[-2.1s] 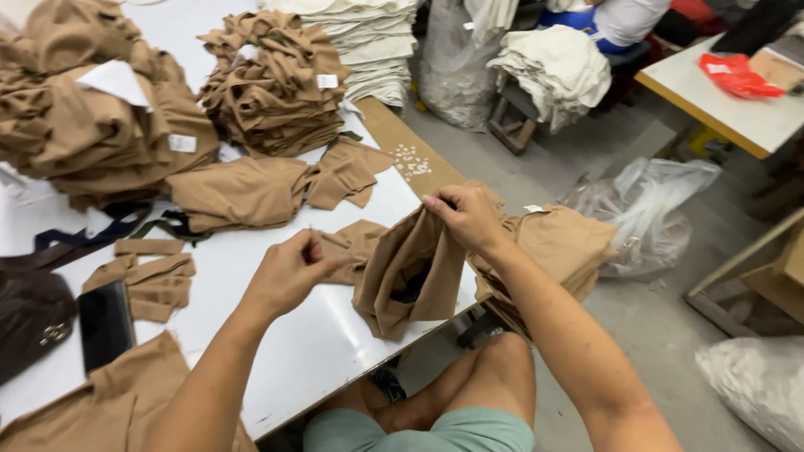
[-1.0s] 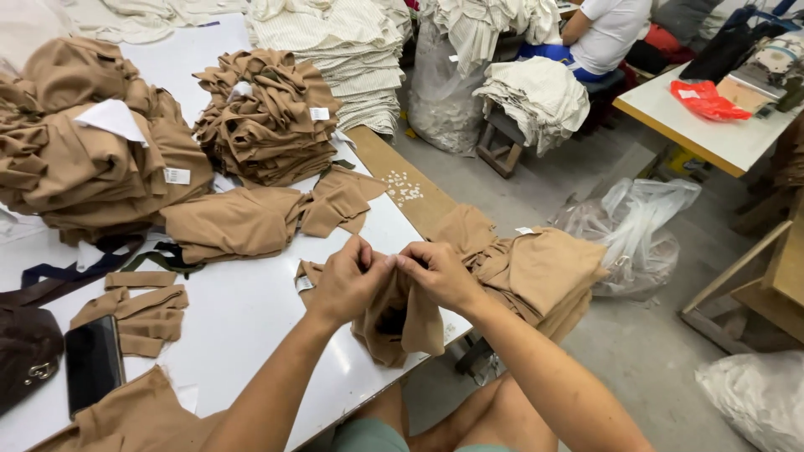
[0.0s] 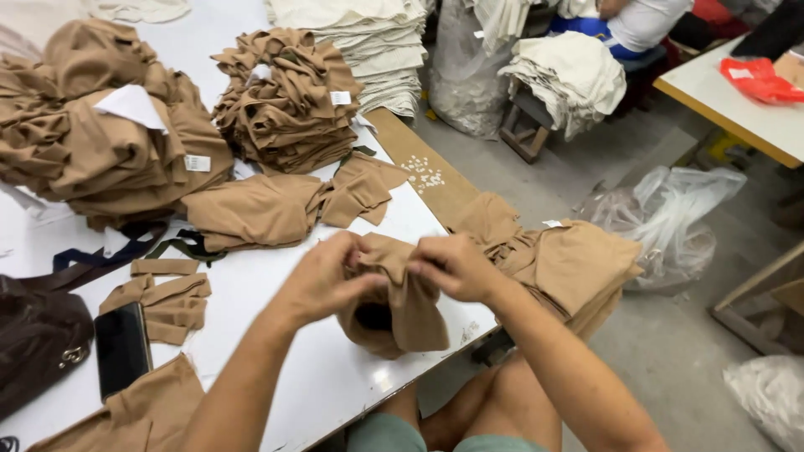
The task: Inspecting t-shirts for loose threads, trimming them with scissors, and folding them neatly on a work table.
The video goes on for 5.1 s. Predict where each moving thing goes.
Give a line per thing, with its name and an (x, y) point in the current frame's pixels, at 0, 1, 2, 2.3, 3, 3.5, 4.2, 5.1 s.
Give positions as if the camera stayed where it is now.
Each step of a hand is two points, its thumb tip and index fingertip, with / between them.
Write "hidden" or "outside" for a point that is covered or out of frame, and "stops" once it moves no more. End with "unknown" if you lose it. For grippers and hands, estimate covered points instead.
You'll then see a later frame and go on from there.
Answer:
tan t-shirt: (392, 299) (385, 322) (393, 325) (394, 327) (387, 326) (400, 316) (396, 341) (369, 340)
blue thread snips: hidden hidden hidden hidden hidden (358, 377) (319, 388) hidden
left hand: (383, 283)/(354, 263) (391, 296)/(370, 302) (355, 320)/(342, 335) (354, 320)/(342, 335) (323, 315)/(336, 326) (332, 329)/(354, 351) (287, 321)/(297, 352) (299, 299)/(301, 304)
right hand: (408, 263)/(416, 270) (411, 275)/(398, 243) (388, 332)/(401, 346) (388, 333)/(389, 338) (418, 329)/(417, 335) (379, 357)/(389, 361) (419, 354)/(434, 370) (428, 299)/(453, 316)

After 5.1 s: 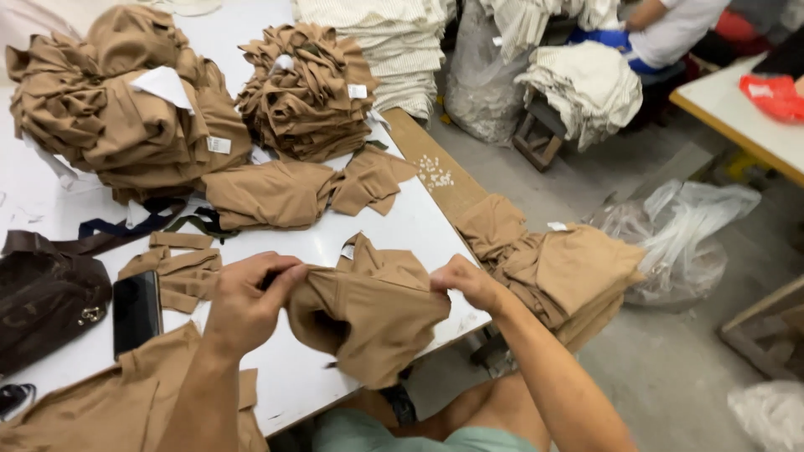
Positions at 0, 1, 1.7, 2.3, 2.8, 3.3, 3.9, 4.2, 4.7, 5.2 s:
tan t-shirt: (367, 311) (384, 286) (395, 293) (387, 273) (309, 269) (300, 285) (300, 285) (300, 285) (308, 290) (297, 292)
long tan thread: hidden hidden hidden hidden hidden (434, 397) (418, 384) (415, 398) (474, 343) (462, 351)
left hand: (304, 264)/(306, 270) (376, 293)/(375, 290) (235, 297)/(234, 292) (360, 310)/(364, 293) (276, 301)/(280, 285) (389, 363)/(384, 327) (496, 430)/(494, 436) outside (369, 325)/(353, 313) (322, 326)/(321, 329)
right hand: (426, 279)/(449, 298) (400, 303)/(412, 306) (438, 289)/(442, 289) (492, 278)/(484, 284) unknown

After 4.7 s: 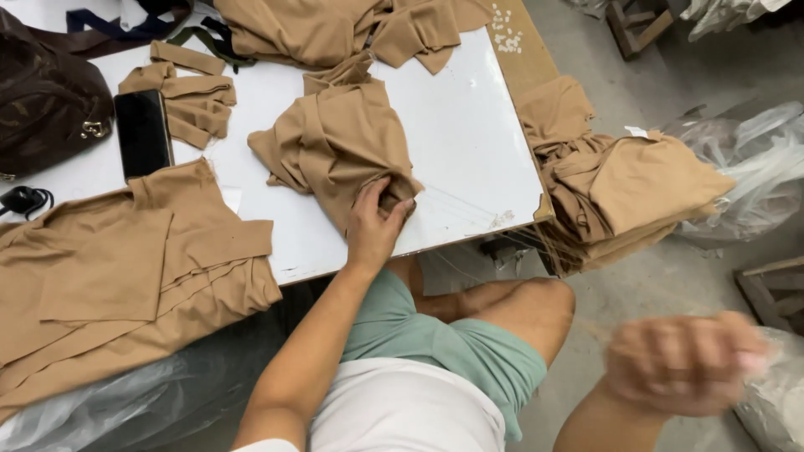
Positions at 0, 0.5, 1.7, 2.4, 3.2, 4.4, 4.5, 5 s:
tan t-shirt: (342, 144) (328, 144) (349, 168) stops
blue thread snips: hidden (320, 237) hidden (365, 286) (382, 259) (401, 260) (407, 266) hidden
long tan thread: (528, 245) (493, 243) (427, 243) (430, 251) (433, 261) hidden hidden hidden
left hand: (404, 198)/(388, 181) (351, 187)/(350, 190) (419, 331)/(408, 305) (368, 252)/(388, 273) (394, 231)/(407, 248) (404, 218)/(431, 241) (411, 222)/(441, 245) (458, 260)/(466, 265)
right hand: (735, 363)/(755, 369) (764, 345)/(750, 341) (442, 263)/(424, 276) (471, 262)/(440, 273) (498, 282)/(476, 288) (467, 292)/(456, 273) (449, 289)/(447, 262) (446, 283)/(435, 283)

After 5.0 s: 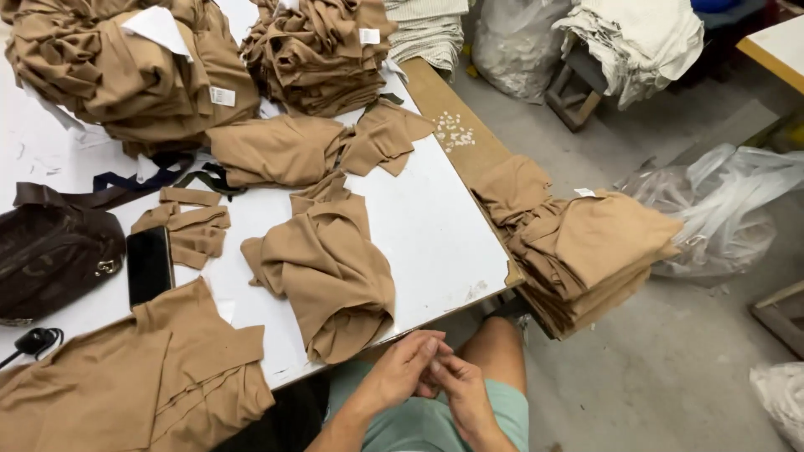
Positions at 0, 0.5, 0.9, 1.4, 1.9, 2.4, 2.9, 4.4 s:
tan t-shirt: (324, 270) (323, 266) (331, 260) (316, 262) (321, 260) (356, 257) (354, 277) (357, 257)
left hand: (432, 336)/(446, 341) (345, 298)/(353, 309) (348, 307)/(345, 302) (326, 300)/(323, 298) (359, 311)/(354, 300) (343, 324)/(341, 323) (385, 366)/(381, 367) (387, 336)/(383, 355)
right hand: (434, 363)/(424, 365) (721, 362)/(708, 357) (651, 398)/(652, 385) (637, 400)/(650, 410) (642, 412)/(657, 383) (695, 439)/(687, 392) (462, 388)/(478, 334) (390, 259)/(399, 257)

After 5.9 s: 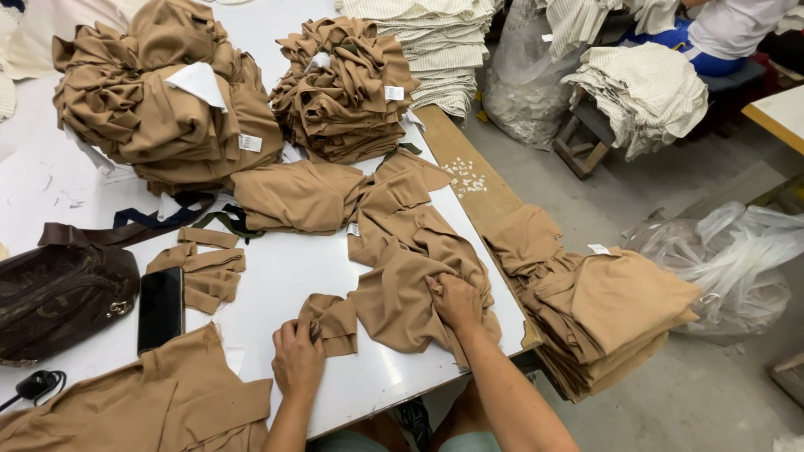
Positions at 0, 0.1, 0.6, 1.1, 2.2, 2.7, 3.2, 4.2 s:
tan t-shirt: (421, 279) (419, 278) (420, 277) (418, 282) (418, 272) (419, 270) (416, 270) (436, 308)
tan fabric strip: (329, 324) (328, 324) (326, 322) (327, 323) (309, 344) (99, 442) outside outside
left hand: (317, 337)/(308, 315) (316, 338)/(307, 315) (311, 331)/(303, 320) (299, 327)/(293, 324) (277, 324)/(280, 324) (16, 449)/(13, 449) outside (363, 343)/(363, 332)
right hand: (427, 278)/(443, 293) (426, 278)/(443, 293) (427, 278)/(444, 294) (426, 282)/(441, 288) (443, 280)/(446, 280) (445, 276)/(453, 284) (445, 276)/(456, 286) (548, 321)/(532, 307)

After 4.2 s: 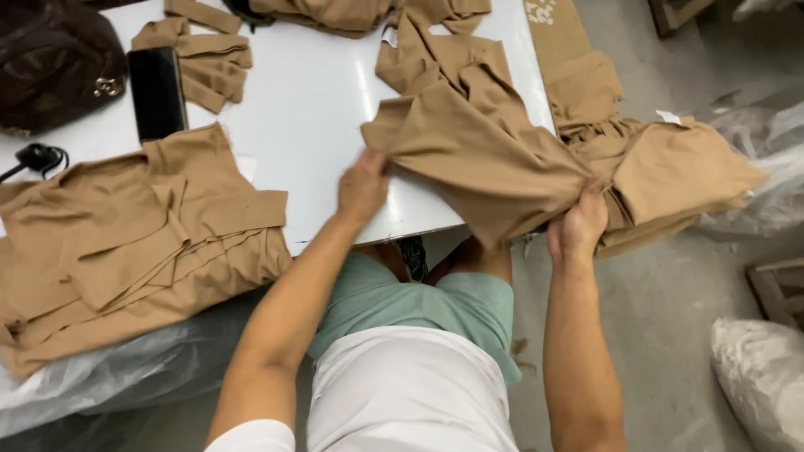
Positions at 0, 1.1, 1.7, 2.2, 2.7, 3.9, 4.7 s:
tan t-shirt: (477, 144) (434, 153) (460, 85) (365, 137) (470, 31) (461, 53) (428, 167)
left hand: (388, 172)/(389, 161) (480, 228)/(498, 206) outside outside outside (165, 71)/(126, 83) (322, 106)/(301, 87)
right hand: (607, 176)/(588, 160) (500, 229)/(503, 228) (545, 140)/(548, 139) (385, 160)/(445, 76) outside (753, 99)/(729, 80) (520, 96)/(546, 49)

